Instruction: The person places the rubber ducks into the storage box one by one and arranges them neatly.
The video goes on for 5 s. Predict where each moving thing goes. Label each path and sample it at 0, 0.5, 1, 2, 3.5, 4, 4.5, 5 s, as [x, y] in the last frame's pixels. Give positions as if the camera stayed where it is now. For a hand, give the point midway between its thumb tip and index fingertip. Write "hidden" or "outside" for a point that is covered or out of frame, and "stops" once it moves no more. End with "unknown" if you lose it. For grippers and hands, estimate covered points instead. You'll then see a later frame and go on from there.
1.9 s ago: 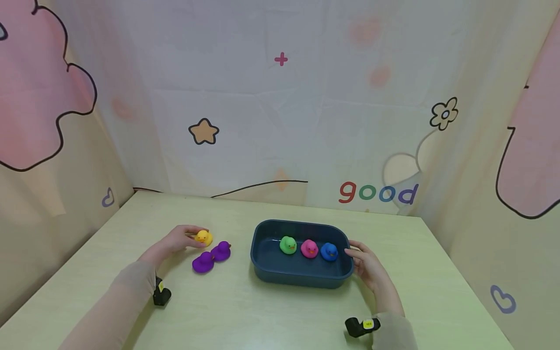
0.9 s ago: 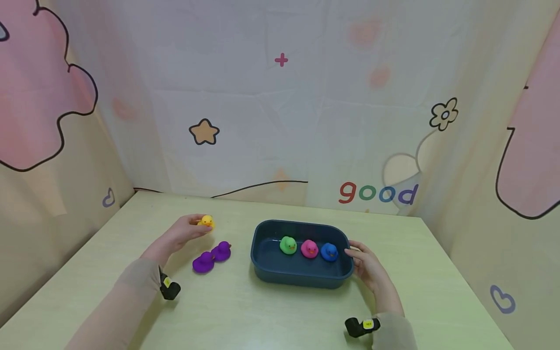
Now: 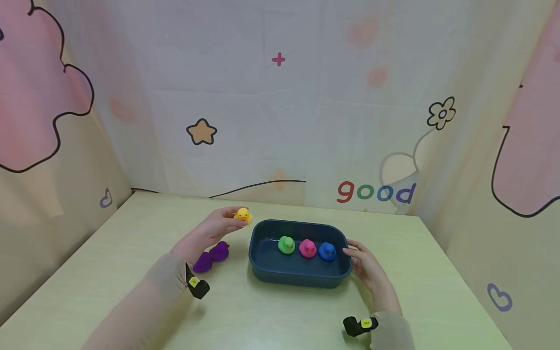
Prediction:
yellow rubber duck: [243, 217] [280, 222] [315, 241] [331, 265] [328, 269] stops
left hand: [251, 213] [286, 218] [320, 236] [333, 260] [309, 249] [264, 227] [228, 234] [218, 247]

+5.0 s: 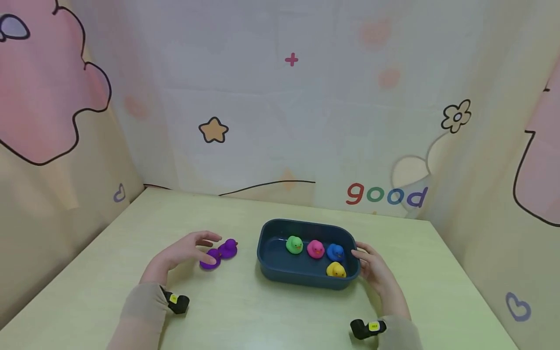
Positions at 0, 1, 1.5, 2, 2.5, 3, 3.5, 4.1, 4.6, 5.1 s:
purple rubber duck: [211, 259] [208, 252] [210, 237] [208, 242] [209, 243] [210, 243] [209, 241] [209, 225] [212, 218] [234, 219]
left hand: [227, 244] [222, 243] [221, 230] [220, 233] [221, 235] [222, 239] [223, 237] [222, 221] [224, 214] [244, 215]

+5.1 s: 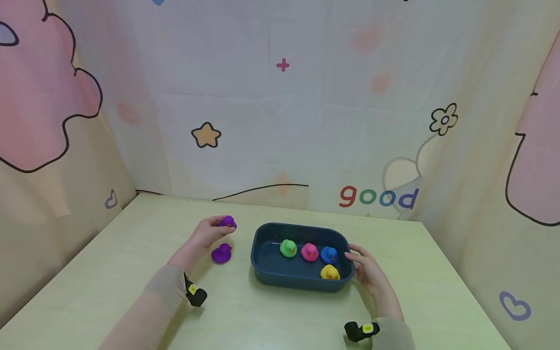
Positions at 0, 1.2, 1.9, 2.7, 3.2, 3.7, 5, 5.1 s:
purple rubber duck: [227, 224] [296, 244] [308, 263] [310, 271] stops
left hand: [238, 219] [304, 240] [313, 261] [310, 265] [302, 247] [258, 220] [235, 245] [235, 245]

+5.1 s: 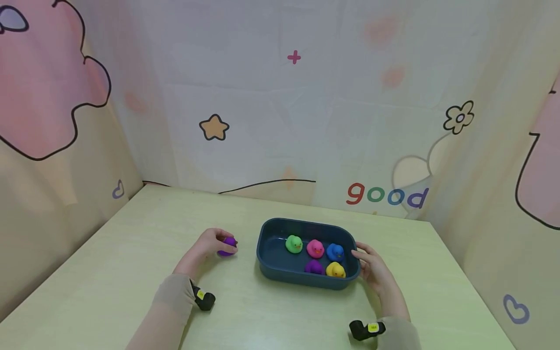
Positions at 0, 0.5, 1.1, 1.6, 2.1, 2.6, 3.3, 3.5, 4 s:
purple rubber duck: [227, 246] [225, 238] [227, 238] [230, 244] [230, 245] [229, 244] [230, 243] [229, 238] [225, 226]
left hand: [241, 239] [238, 231] [237, 228] [238, 234] [239, 234] [240, 240] [239, 238] [239, 234] [237, 222]

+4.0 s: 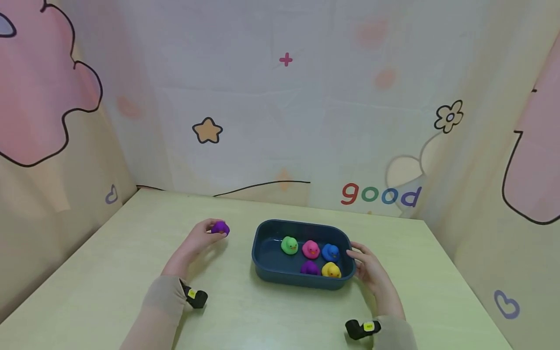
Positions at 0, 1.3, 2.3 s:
purple rubber duck: [220, 228] [279, 234] [292, 260]
left hand: [232, 225] [286, 231] [297, 257]

